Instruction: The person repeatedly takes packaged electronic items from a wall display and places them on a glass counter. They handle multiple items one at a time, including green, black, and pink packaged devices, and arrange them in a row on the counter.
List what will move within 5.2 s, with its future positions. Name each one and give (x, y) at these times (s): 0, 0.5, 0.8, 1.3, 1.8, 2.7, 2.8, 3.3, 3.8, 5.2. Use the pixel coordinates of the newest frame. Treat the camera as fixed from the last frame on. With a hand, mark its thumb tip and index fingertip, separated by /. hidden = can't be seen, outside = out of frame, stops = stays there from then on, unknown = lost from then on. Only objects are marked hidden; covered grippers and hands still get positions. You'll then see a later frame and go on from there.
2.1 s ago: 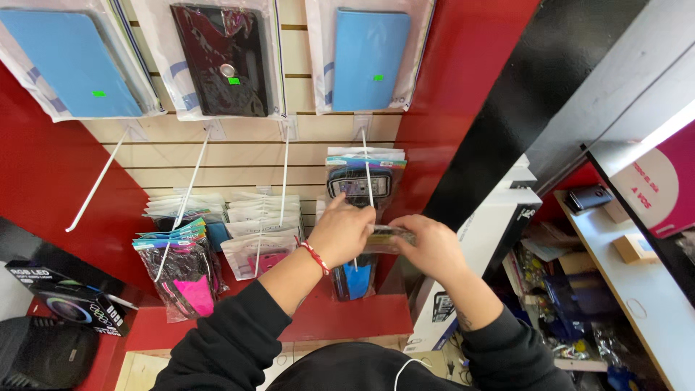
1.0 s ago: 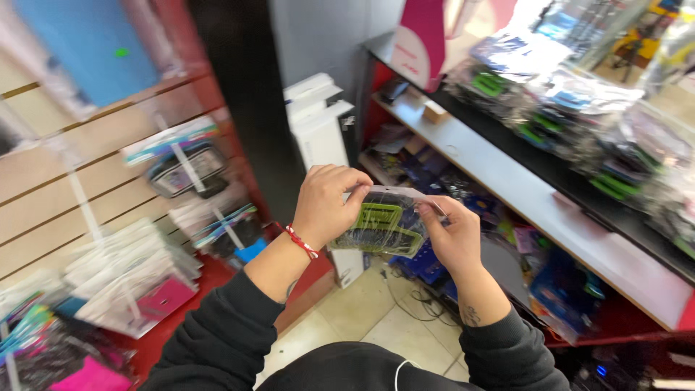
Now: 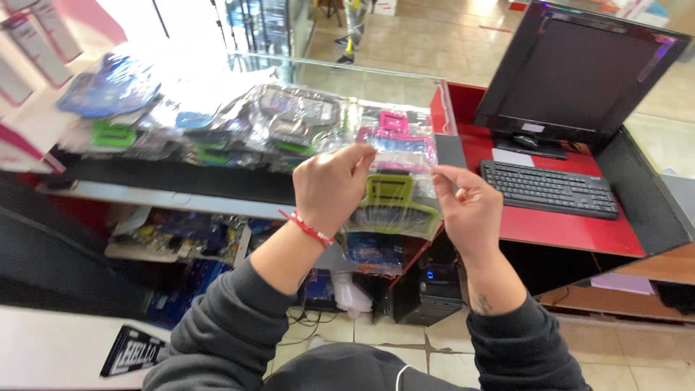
packaged lime green phone armband: (393, 204) (414, 141) (404, 139) (391, 139) (402, 146) stops
left hand: (367, 162)/(370, 158) (410, 102)/(416, 84) (387, 124)/(396, 102) (388, 169)/(390, 144) (383, 185)/(394, 162) outside outside outside outside outside
right hand: (431, 179)/(431, 172) (451, 99)/(456, 89) (390, 161)/(412, 114) (390, 180)/(389, 149) (389, 185)/(390, 178) (258, 363)/(255, 365) outside outside outside outside

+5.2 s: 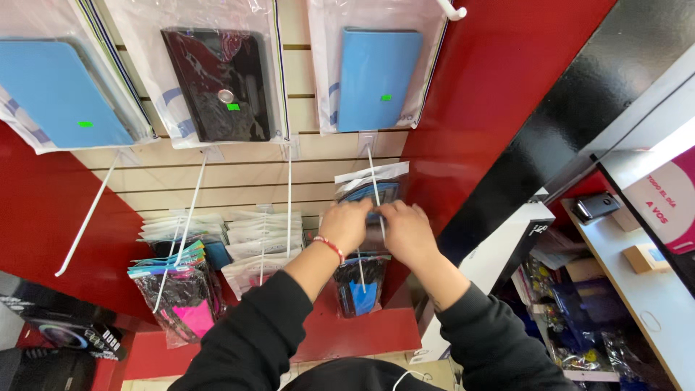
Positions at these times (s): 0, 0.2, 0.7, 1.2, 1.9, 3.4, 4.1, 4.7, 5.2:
packaged black phone armband: (375, 226) (380, 264) (381, 270) (449, 334) outside outside outside outside hidden
left hand: (360, 213)/(368, 211) (363, 235)/(370, 232) (368, 257)/(371, 253) (437, 294)/(442, 289) outside outside outside outside outside
right hand: (391, 223)/(380, 208) (397, 238)/(384, 228) (400, 261)/(389, 256) (484, 338)/(481, 323) outside outside outside outside outside

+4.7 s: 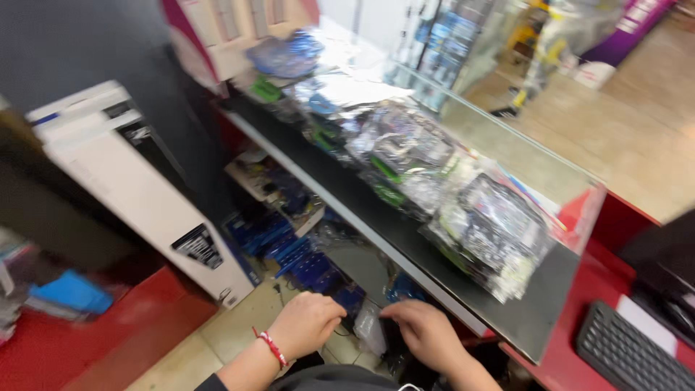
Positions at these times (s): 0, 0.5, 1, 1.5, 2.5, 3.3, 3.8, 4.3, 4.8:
packaged blue phone armband: outside outside outside outside outside outside outside outside (109, 279)
left hand: (340, 318)/(346, 318) outside outside outside outside outside outside outside (89, 258)/(98, 260)
right hand: (396, 320)/(383, 313) (305, 348)/(281, 360) outside outside outside outside outside outside (122, 276)/(129, 264)

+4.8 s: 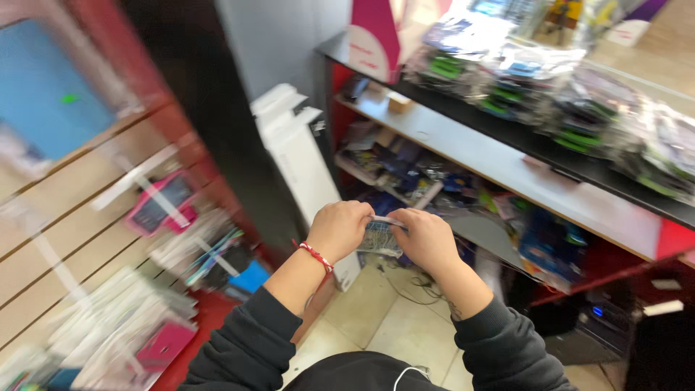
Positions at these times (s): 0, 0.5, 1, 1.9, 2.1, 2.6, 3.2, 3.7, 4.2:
packaged blue phone armband: (379, 237) (557, 215) outside (683, 137) (683, 137) outside outside hidden hidden
left hand: (368, 220)/(368, 221) (546, 192)/(543, 196) (687, 143)/outside (684, 203)/(693, 164) (686, 202)/(693, 163) (685, 179)/(684, 176) (510, 253)/(515, 252) (427, 319)/(433, 311) (309, 381)/(317, 369)
right hand: (396, 231)/(391, 223) (574, 216)/(575, 206) outside (691, 158)/(689, 147) (688, 161)/(685, 149) (692, 161)/(690, 150) (582, 235)/(574, 237) (476, 272)/(469, 275) (350, 317)/(342, 321)

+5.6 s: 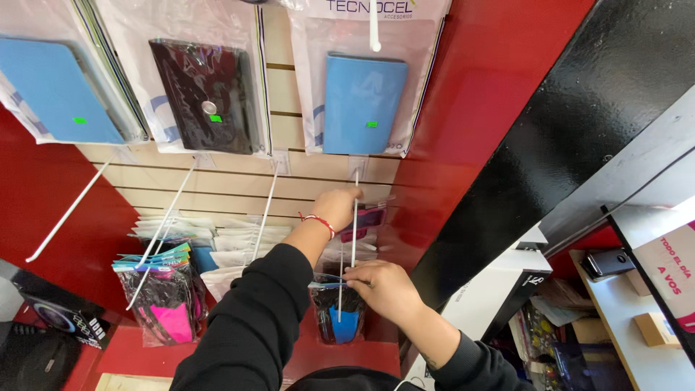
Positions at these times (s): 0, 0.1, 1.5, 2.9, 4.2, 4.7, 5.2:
packaged pink phone armband: (364, 220) (364, 225) (392, 343) hidden hidden hidden hidden
left hand: (349, 205)/(360, 197) (348, 211)/(360, 207) (390, 309)/(402, 313) unknown
right hand: (350, 281)/(344, 277) (352, 281)/(345, 276) (424, 354)/(430, 337) unknown

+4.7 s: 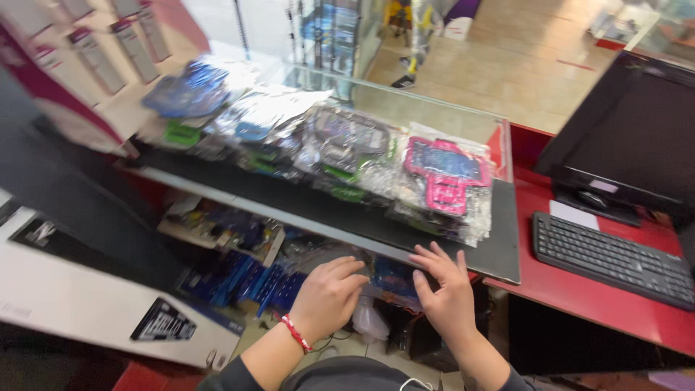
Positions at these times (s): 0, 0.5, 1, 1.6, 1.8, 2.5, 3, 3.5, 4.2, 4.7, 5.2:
left hand: (357, 286)/(364, 283) outside outside outside outside unknown
right hand: (417, 271)/(410, 260) (330, 345)/(315, 331) outside outside outside outside outside outside outside outside outside

